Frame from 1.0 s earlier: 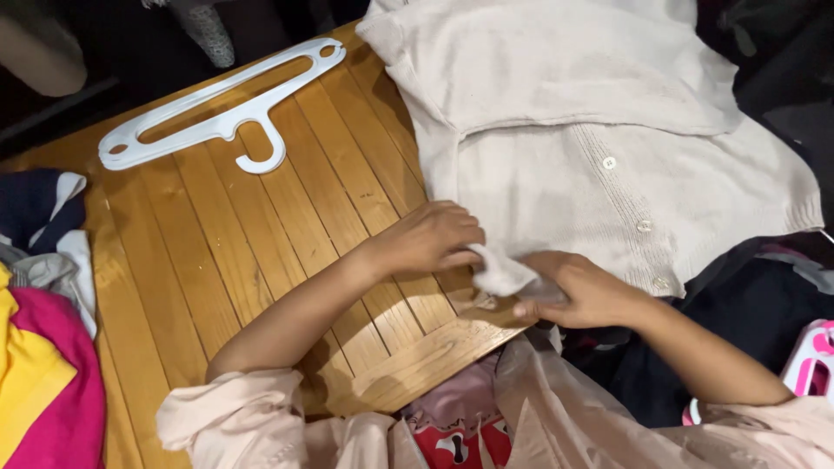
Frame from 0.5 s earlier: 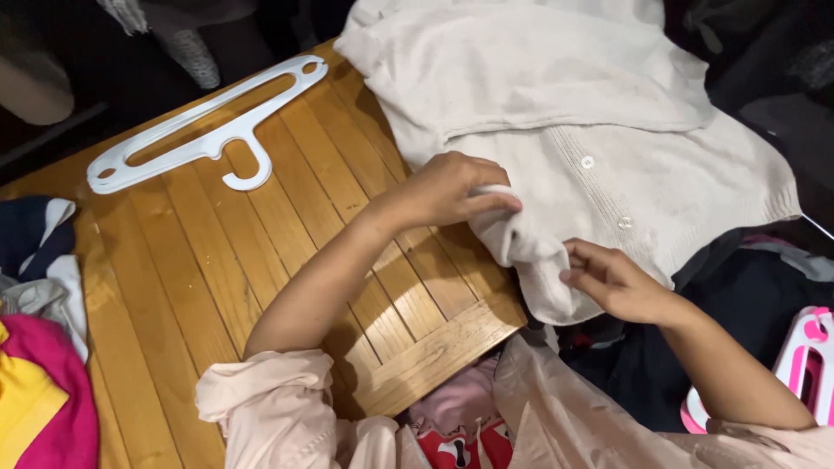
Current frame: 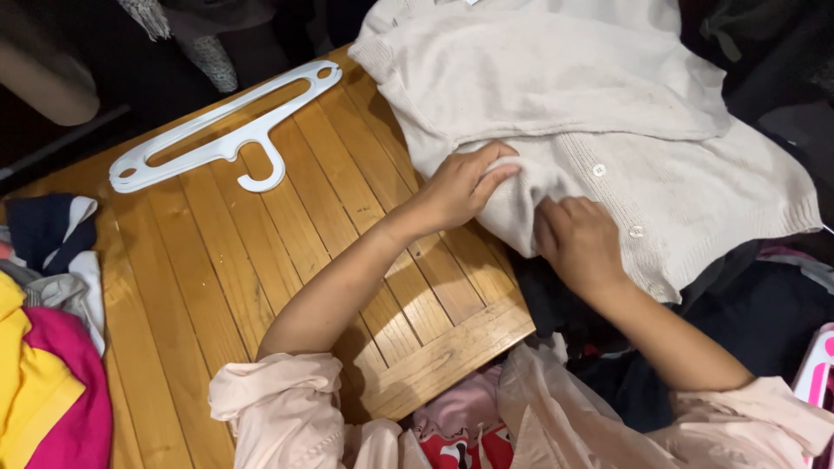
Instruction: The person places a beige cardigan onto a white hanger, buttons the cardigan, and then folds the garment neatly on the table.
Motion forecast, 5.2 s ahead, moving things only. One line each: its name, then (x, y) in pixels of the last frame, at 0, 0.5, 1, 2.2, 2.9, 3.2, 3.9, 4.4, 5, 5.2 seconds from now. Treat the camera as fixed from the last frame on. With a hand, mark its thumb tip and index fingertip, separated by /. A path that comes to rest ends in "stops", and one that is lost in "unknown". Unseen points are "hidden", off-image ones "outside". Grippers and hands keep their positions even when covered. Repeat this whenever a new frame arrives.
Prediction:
beige buttoned cardigan: (581, 135) (581, 134) (576, 132) (584, 132) (563, 118) (567, 128) (564, 123) (563, 125) (567, 110) (565, 121)
left hand: (515, 174)/(521, 164) (505, 207)/(506, 188) (485, 209)/(498, 195) (409, 65)/(425, 31) (378, 6)/(372, 1) (385, 24)/(372, 22) (476, 58)/(473, 31) (608, 64)/(597, 1) outside outside
right hand: (534, 217)/(536, 212) (528, 202)/(523, 173) (563, 225)/(598, 200) (588, 248)/(616, 232) outside/(584, 4) (550, 10)/outside (635, 49)/(666, 35) outside outside outside

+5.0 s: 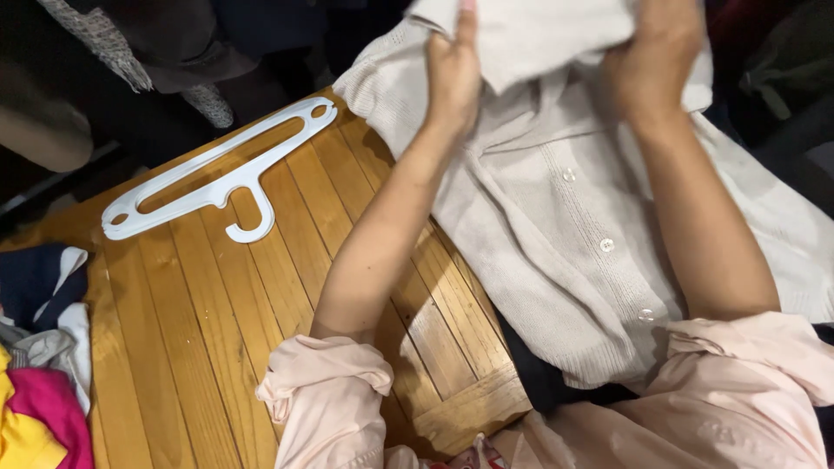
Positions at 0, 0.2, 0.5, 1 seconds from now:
left hand: (465, 3)/(483, 10) (472, 27)/(479, 30) (475, 78)/(429, 30) (477, 96)/(486, 51)
right hand: (626, 35)/(628, 3) (673, 33)/(680, 5) (621, 90)/(621, 46) (554, 33)/(564, 28)

